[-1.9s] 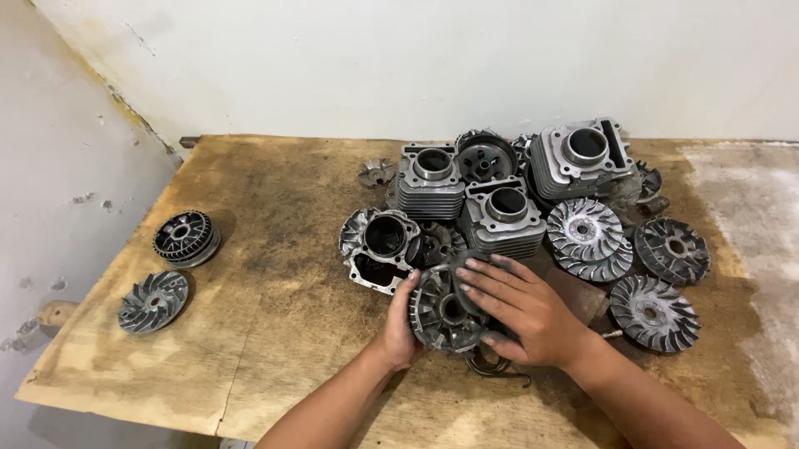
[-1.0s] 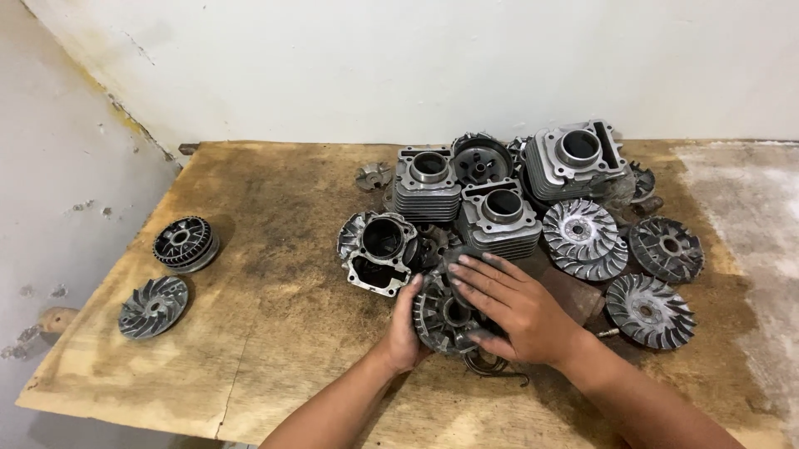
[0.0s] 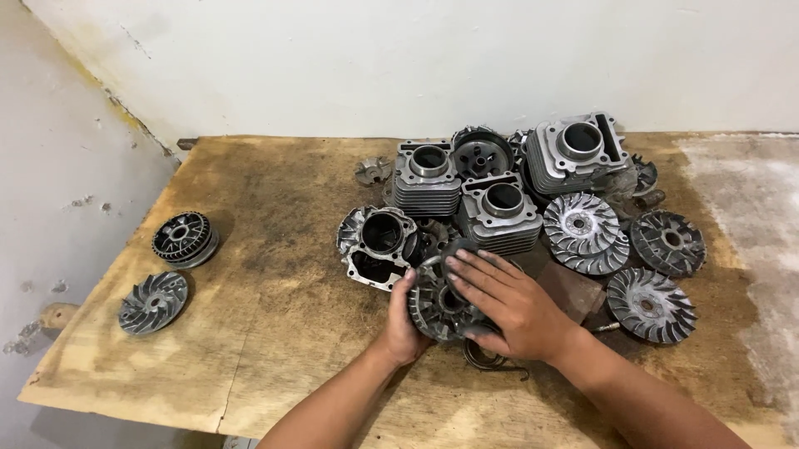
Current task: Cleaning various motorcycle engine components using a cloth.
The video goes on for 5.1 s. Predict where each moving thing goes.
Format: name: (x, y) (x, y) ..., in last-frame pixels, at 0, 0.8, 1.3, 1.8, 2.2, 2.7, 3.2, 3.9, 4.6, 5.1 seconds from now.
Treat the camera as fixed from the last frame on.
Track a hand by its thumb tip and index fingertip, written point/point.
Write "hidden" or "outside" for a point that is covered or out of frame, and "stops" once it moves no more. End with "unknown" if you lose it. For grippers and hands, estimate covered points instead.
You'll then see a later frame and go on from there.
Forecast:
dark round finned variator pulley: (446, 301) (429, 285) (442, 296) (447, 296) stops
small dark gray cleaning cloth: (462, 267) (474, 264) (460, 266) (471, 255) (468, 257) (458, 266) (456, 286) stops
left hand: (406, 268)/(450, 257) (384, 263)/(419, 247) (395, 266)/(443, 249) (405, 265)/(448, 252) (410, 271)/(453, 257) (413, 272)/(457, 263) (409, 272)/(464, 266) (409, 270)/(460, 269) (414, 272)/(461, 257) (411, 272)/(461, 264)
right hand: (458, 328)/(447, 276) (466, 322)/(459, 273) (450, 335)/(444, 274) (456, 316)/(454, 255) (461, 310)/(451, 265) (463, 302)/(447, 279) (463, 321)/(446, 299) stops

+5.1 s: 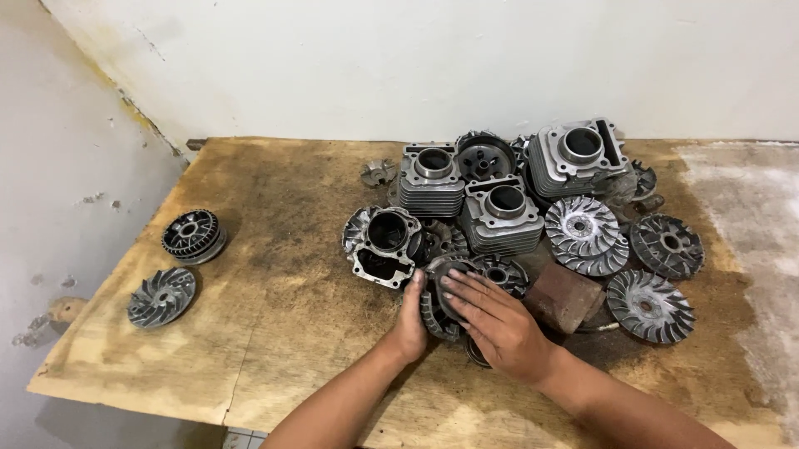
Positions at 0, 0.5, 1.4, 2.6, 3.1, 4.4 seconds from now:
small dark gray cleaning cloth: (454, 286) (454, 286) (452, 282) (435, 316) (440, 295) (436, 308)
right hand: (459, 323)/(445, 298) (457, 325)/(443, 300) (454, 320)/(439, 294) (448, 335)/(430, 326) (458, 327)/(435, 299) (444, 352)/(425, 314)

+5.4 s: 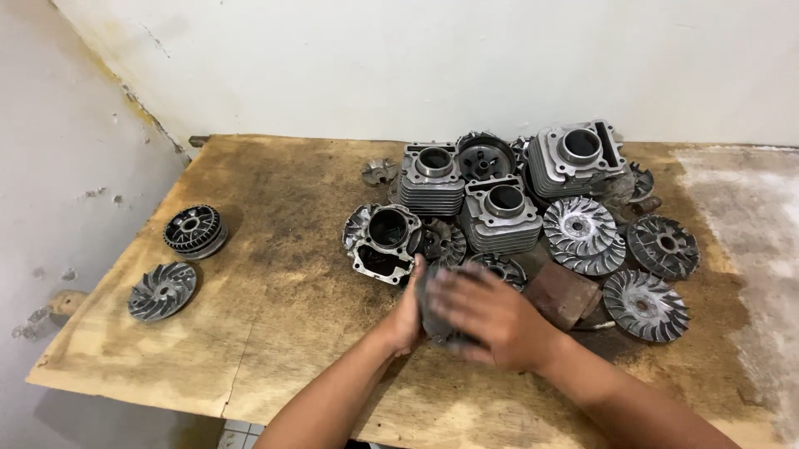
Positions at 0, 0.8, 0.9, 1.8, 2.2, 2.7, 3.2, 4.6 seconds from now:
dark round finned variator pulley: (448, 302) (446, 297) (447, 293) (448, 294) (433, 278) (429, 273) (427, 271) (435, 286)
small dark gray cleaning cloth: (438, 302) (447, 280) (431, 303) (446, 271) (447, 282) (436, 313) (456, 265) (435, 298)
left hand: (408, 259)/(459, 285) (404, 260)/(458, 247) (399, 256)/(452, 285) (404, 242)/(458, 254) (383, 253)/(441, 246) (384, 254)/(431, 261) (388, 250)/(422, 244) (398, 272)/(448, 278)
right hand: (441, 346)/(427, 303) (441, 341)/(430, 281) (433, 368)/(421, 312) (441, 335)/(433, 278) (451, 313)/(439, 293) (436, 355)/(425, 321) (446, 310)/(444, 270) (432, 348)/(428, 289)

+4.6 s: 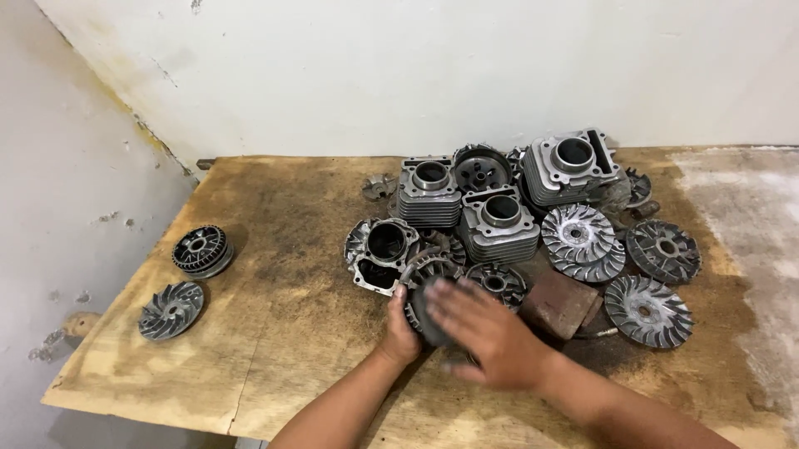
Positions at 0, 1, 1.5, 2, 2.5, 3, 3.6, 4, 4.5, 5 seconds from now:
dark round finned variator pulley: (436, 298) (438, 297) (434, 294) (436, 295) (435, 296) (434, 292) (433, 291) (437, 295) (414, 281) (414, 282)
small dark gray cleaning cloth: (434, 311) (437, 310) (451, 283) (438, 313) (444, 290) (441, 302) (441, 304) (449, 284) (446, 305) (458, 286)
left hand: (399, 286)/(448, 290) (396, 285)/(444, 280) (402, 291)/(428, 264) (391, 283)/(435, 258) (391, 283)/(435, 255) (396, 293)/(422, 269) (392, 292)/(413, 268) (394, 290)/(423, 263) (370, 289)/(388, 267) (369, 282)/(390, 261)
right hand: (434, 361)/(427, 302) (439, 348)/(428, 316) (456, 312)/(445, 288) (449, 336)/(430, 319) (451, 319)/(435, 290) (449, 328)/(438, 308) (450, 329)/(436, 311) (455, 310)/(438, 287) (455, 329)/(436, 307) (465, 307)/(445, 290)

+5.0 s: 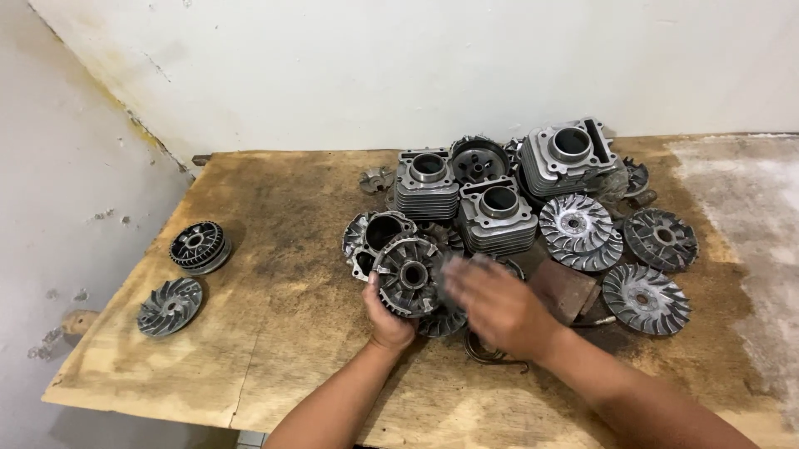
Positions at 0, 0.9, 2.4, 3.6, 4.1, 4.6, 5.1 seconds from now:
dark round finned variator pulley: (412, 277) (422, 284) (435, 295) (441, 297) (440, 295) (443, 300) (432, 287)
small dark gray cleaning cloth: (456, 281) (437, 310) (448, 277) (448, 275) (436, 290) (433, 294) (437, 321)
left hand: (366, 278)/(387, 256) (375, 263)/(418, 264) (391, 276)/(434, 259) (395, 281)/(440, 253) (389, 276)/(437, 257) (392, 271)/(451, 270) (374, 270)/(432, 262)
right hand: (463, 301)/(443, 284) (445, 355)/(424, 316) (441, 334)/(437, 269) (442, 332)/(435, 265) (428, 357)/(423, 293) (431, 340)/(418, 295) (439, 375)/(424, 321)

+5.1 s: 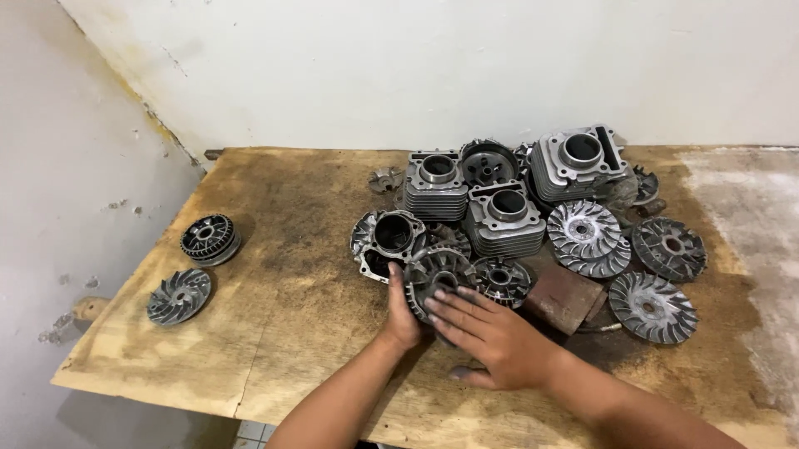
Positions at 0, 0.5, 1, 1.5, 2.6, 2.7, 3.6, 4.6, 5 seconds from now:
dark round finned variator pulley: (441, 287) (436, 287) (426, 281) (425, 281) (444, 294) (444, 295) (449, 296) (459, 301) (462, 303)
small dark gray cleaning cloth: (444, 319) (459, 278) (450, 284) (469, 260) (455, 282) (458, 274) (470, 278) stops
left hand: (384, 267)/(441, 262) (378, 263)/(417, 247) (380, 275)/(416, 257) (375, 270)/(408, 249) (401, 271)/(451, 264) (401, 273)/(445, 257) (409, 263)/(446, 257) (442, 271)/(463, 265) (438, 274)/(464, 267)
right hand: (445, 373)/(432, 319) (451, 329)/(447, 278) (442, 360)/(436, 301) (475, 296)/(453, 277) (461, 343)/(444, 301) (462, 334)/(447, 292) (472, 305)/(455, 273) (486, 279)/(471, 277) (484, 278)/(469, 277)

